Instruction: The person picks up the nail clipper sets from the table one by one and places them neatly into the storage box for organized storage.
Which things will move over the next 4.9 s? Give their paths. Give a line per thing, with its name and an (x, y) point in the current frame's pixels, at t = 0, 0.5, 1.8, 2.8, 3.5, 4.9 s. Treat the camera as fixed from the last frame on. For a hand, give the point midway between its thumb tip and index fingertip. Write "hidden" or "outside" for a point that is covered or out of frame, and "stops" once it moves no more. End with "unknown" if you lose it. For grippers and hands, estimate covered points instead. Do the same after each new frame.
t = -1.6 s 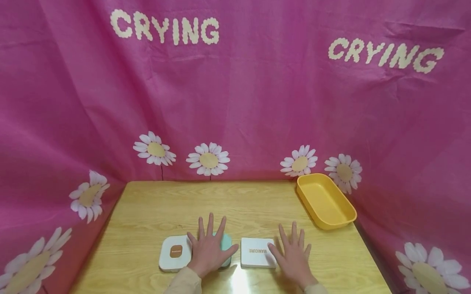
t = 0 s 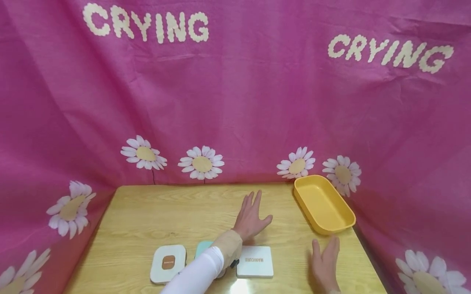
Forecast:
yellow storage box: (324, 205) (324, 205) (324, 205) (321, 208) (311, 209) (282, 206)
left hand: (267, 199) (277, 195) (296, 183) (294, 187) (281, 191) (254, 196)
right hand: (325, 233) (333, 227) (345, 225) (342, 224) (336, 222) (310, 208)

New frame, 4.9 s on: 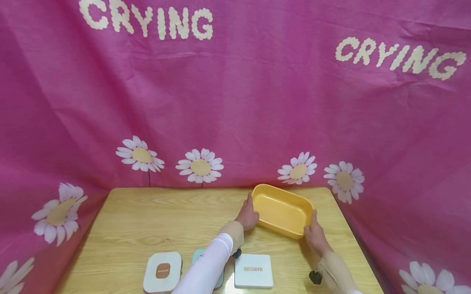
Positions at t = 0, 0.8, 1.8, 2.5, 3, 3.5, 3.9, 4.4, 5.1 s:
yellow storage box: (283, 212) (265, 212) (236, 210) (222, 209) (214, 207) (211, 208) (205, 208) stops
left hand: (254, 200) (238, 201) (210, 204) (196, 204) (189, 203) (187, 204) (180, 205) stops
right hand: (311, 214) (294, 211) (266, 205) (253, 202) (246, 201) (243, 201) (238, 201) (236, 200) (224, 197)

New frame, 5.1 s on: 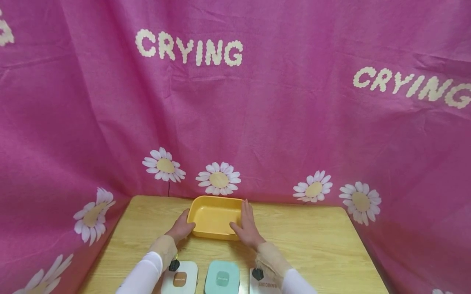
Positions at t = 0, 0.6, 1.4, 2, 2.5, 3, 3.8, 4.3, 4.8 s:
white nail clipper case with brown label: (180, 279) (180, 279) (180, 279) (180, 279) (171, 290) (172, 288) (198, 271) (207, 251) (222, 236)
right hand: (240, 209) (208, 235) (193, 268) (185, 276) (182, 278) (185, 275) (203, 263) (215, 246) (226, 232)

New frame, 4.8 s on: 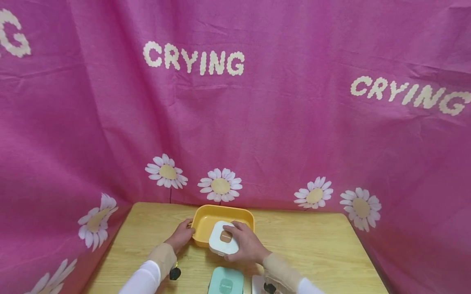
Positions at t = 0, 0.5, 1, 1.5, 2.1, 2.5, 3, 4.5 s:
white nail clipper case with brown label: (225, 238) (230, 232) (234, 229) (235, 231) (235, 231) (235, 231) (236, 232) (240, 230)
right hand: (228, 238) (232, 233) (236, 229) (236, 232) (239, 232) (239, 230) (239, 230) (243, 229)

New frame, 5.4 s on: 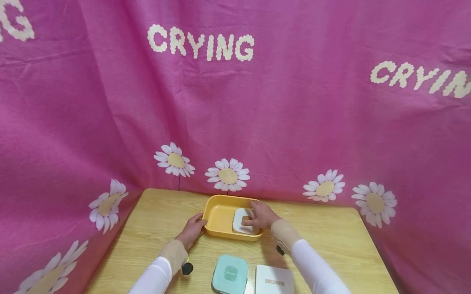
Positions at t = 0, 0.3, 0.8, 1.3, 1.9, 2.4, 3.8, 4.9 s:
mint green nail clipper case: (230, 274) (230, 274) (230, 274) (230, 274) (230, 274) (230, 275) (234, 273) (236, 244)
right hand: (247, 212) (243, 212) (235, 233) (234, 258) (229, 270) (227, 271) (233, 270) (237, 242)

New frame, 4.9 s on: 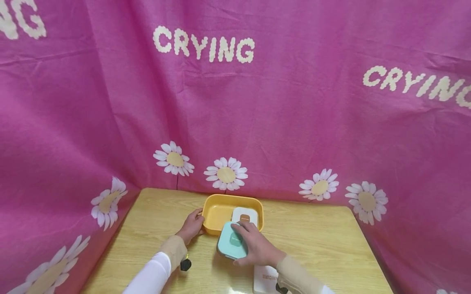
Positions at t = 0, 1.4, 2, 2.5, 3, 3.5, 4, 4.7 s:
mint green nail clipper case: (235, 241) (224, 213) (220, 210) (220, 213) (218, 214) stops
right hand: (236, 239) (226, 212) (223, 210) (221, 212) stops

